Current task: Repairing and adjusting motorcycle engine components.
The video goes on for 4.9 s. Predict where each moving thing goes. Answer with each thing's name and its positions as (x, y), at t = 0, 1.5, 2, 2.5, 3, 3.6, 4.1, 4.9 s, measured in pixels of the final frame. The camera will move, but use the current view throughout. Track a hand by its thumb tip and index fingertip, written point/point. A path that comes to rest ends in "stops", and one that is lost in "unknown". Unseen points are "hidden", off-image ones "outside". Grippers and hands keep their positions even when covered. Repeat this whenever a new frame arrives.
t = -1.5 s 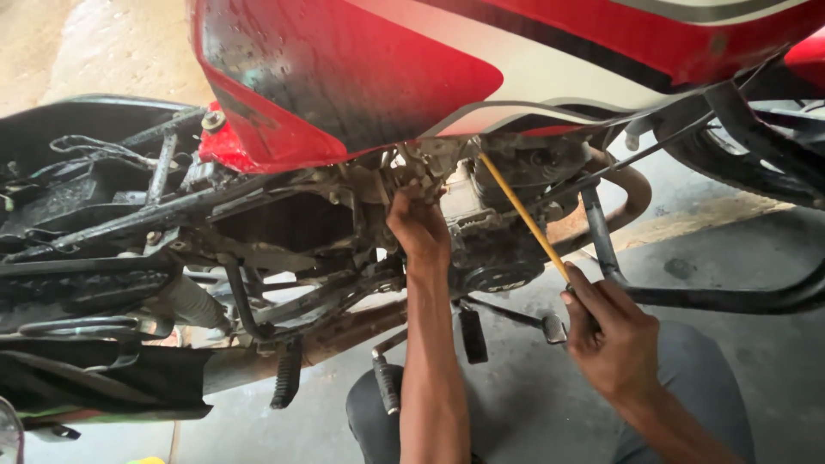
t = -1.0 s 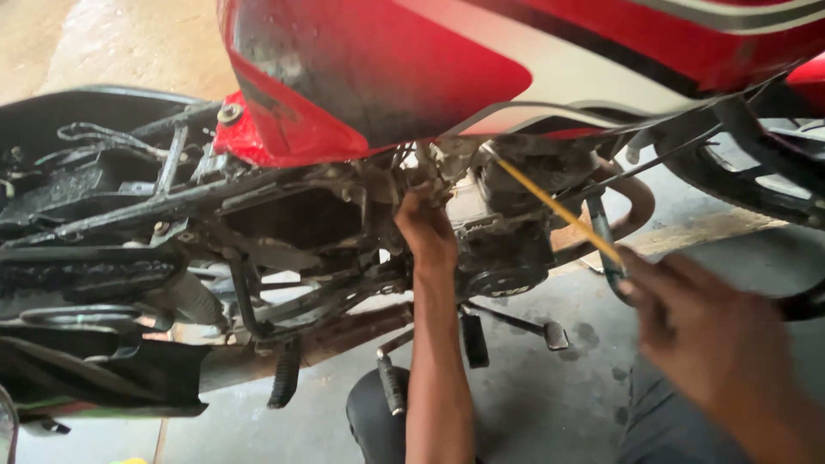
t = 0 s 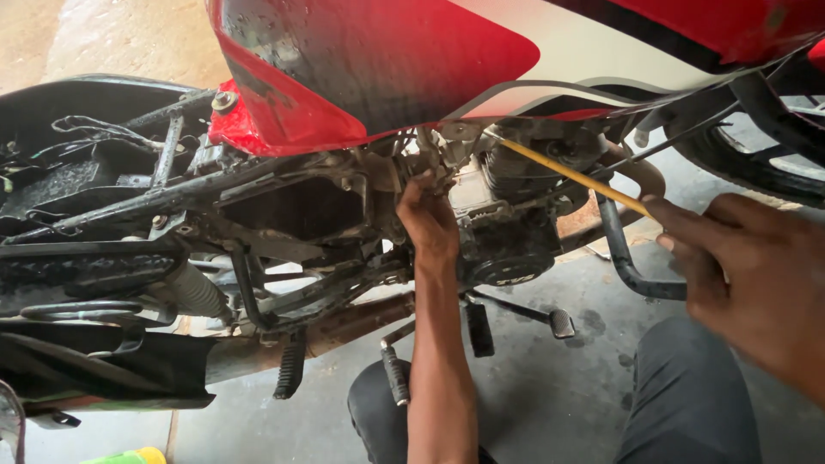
long yellow-shafted wrench: (593, 184) (566, 224) (579, 220) (586, 202) (603, 165) (545, 207) (542, 211) (571, 212)
left hand: (424, 177)/(425, 166) (432, 182)/(430, 166) (428, 181)/(430, 169) (420, 180)/(427, 173) (420, 180)/(418, 158) (417, 181)/(418, 166) (413, 190)/(419, 173) (419, 186)/(422, 173)
right hand: (676, 247)/(652, 200) (610, 304)/(606, 261) (633, 290)/(624, 243) (652, 286)/(643, 246) (667, 216)/(643, 178) (584, 292)/(582, 246) (564, 271)/(569, 234) (619, 293)/(609, 245)

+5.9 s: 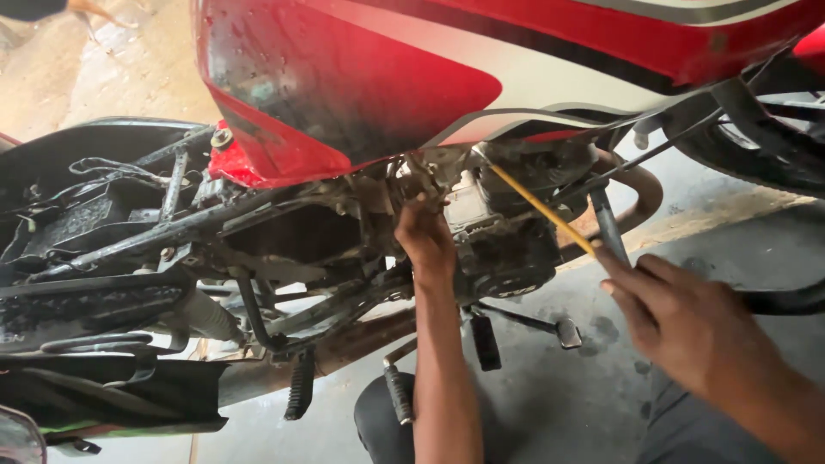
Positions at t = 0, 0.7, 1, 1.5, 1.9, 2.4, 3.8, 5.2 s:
long yellow-shafted wrench: (554, 218) (581, 191) (596, 187) (580, 191) (544, 217) (540, 226) (562, 192) (559, 234)
right hand: (610, 297)/(595, 246) (644, 228)/(629, 197) (665, 218)/(640, 189) (640, 227)/(626, 204) (584, 281)/(586, 248) (570, 289)/(572, 259) (645, 265)/(623, 220) (598, 292)/(591, 262)

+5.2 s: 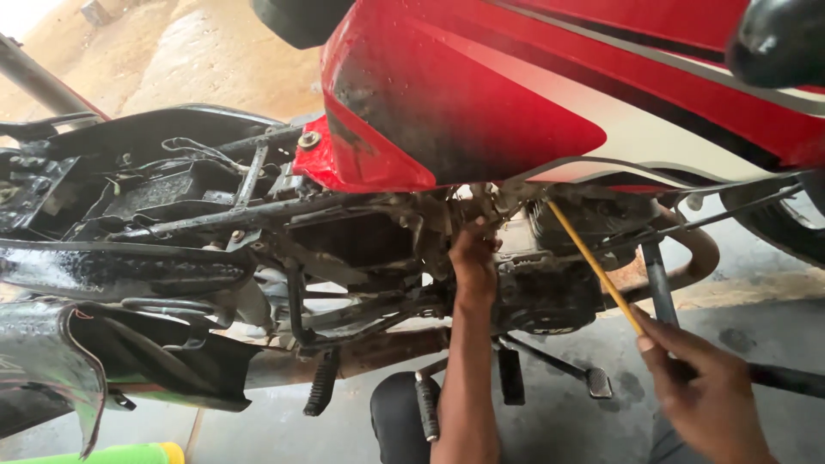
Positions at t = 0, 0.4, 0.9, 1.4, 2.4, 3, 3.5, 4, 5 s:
long yellow-shafted wrench: (607, 282) (613, 283) (617, 261) (632, 255) (657, 324) (615, 270) (602, 263) (594, 267) (608, 282)
left hand: (475, 224)/(478, 216) (475, 224)/(480, 218) (483, 214)/(481, 201) (490, 217)/(469, 206) (496, 216)/(493, 202) (484, 213)/(473, 198) (483, 217)/(479, 204) (483, 209)/(469, 204) (491, 222)/(483, 203)
right hand: (640, 348)/(637, 316) (650, 350)/(643, 316) (693, 346)/(674, 300) (709, 330)/(691, 287) (730, 406)/(717, 365) (674, 355)/(663, 310) (667, 359)/(651, 296) (635, 357)/(628, 304) (642, 346)/(646, 314)

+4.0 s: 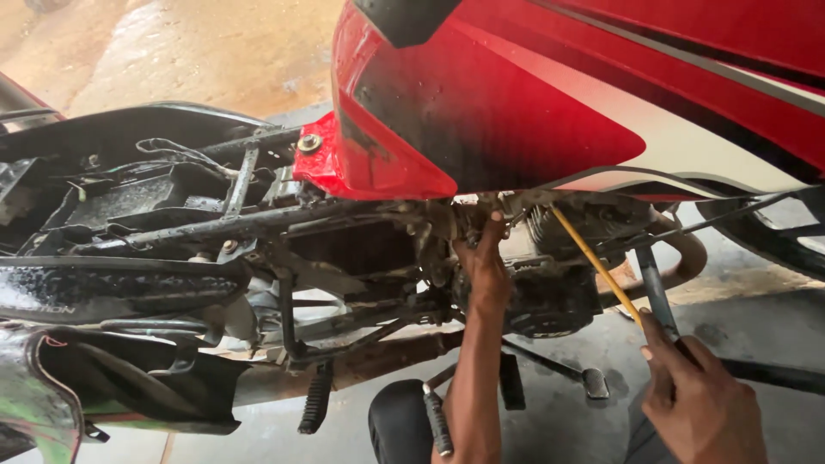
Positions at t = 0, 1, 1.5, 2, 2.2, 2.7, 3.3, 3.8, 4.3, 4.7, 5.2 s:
long yellow-shafted wrench: (608, 278) (629, 295) (607, 293) (599, 294) (594, 288) (549, 280) (639, 302) (659, 271) (631, 262) (599, 279) (592, 292)
left hand: (495, 218)/(477, 213) (500, 232)/(492, 212) (490, 226)/(463, 206) (492, 225)/(468, 205) (490, 225)/(461, 206) (496, 255)/(498, 245) (499, 231)/(483, 214) (497, 228)/(464, 207) (484, 222)/(471, 213) (478, 223)/(475, 209) (486, 227)/(468, 213)
right hand: (654, 370)/(646, 316) (668, 361)/(669, 327) (630, 360)/(636, 332) (623, 359)/(628, 331) (621, 351)/(624, 324) (565, 356)/(569, 348) (687, 384)/(683, 335) (704, 331)/(702, 313) (682, 324)/(671, 292) (634, 371)/(632, 329) (621, 376)/(629, 344)

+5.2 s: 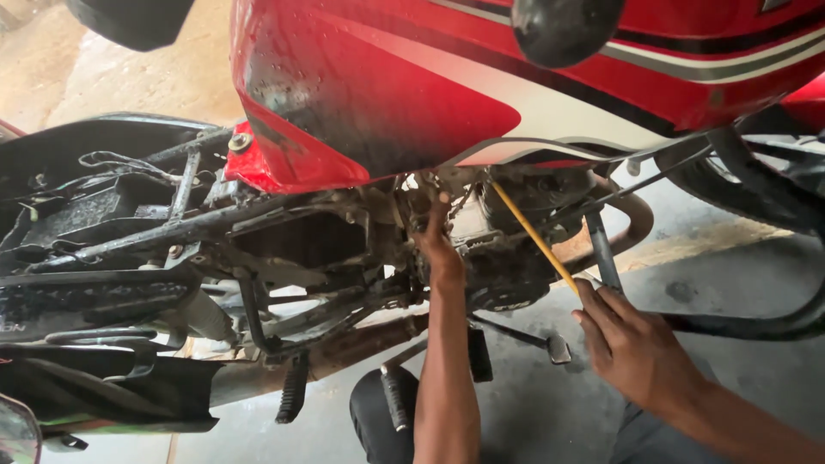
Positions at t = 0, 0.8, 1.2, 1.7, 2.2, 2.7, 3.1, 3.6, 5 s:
long yellow-shafted wrench: (545, 250) (555, 237) (559, 221) (550, 232) (587, 202) (590, 206) (587, 207) (573, 208) (552, 234)
right hand: (578, 327)/(584, 296) (597, 301)/(589, 262) (603, 285)/(605, 267) (582, 298)/(582, 256) (647, 240)/(629, 222) (645, 244)/(650, 249) (639, 245)/(656, 256) (628, 254)/(637, 264) (587, 283)/(601, 281)

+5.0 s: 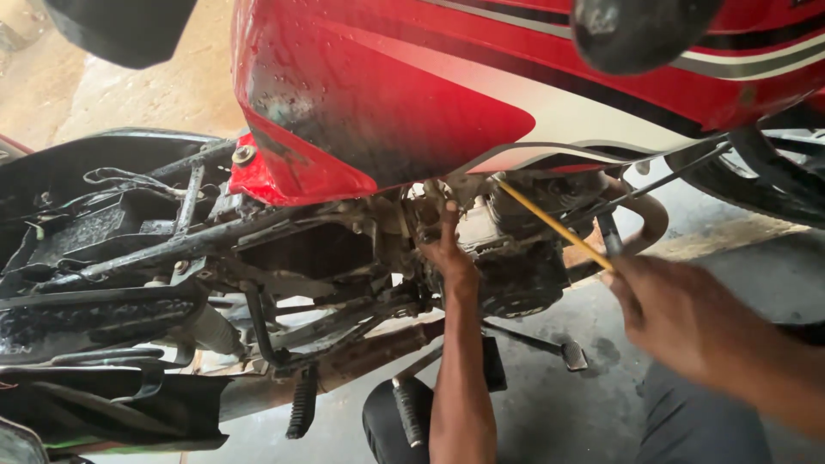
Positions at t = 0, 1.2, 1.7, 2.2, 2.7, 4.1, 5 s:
long yellow-shafted wrench: (569, 235) (582, 232) (564, 246) (559, 256) (574, 246) (555, 244) (577, 221)
right hand: (607, 286)/(622, 283) (631, 281)/(641, 285) (593, 306)/(612, 304) (591, 309)/(603, 312) (610, 301)/(623, 288) (588, 308)/(590, 300) (634, 257)/(661, 280)

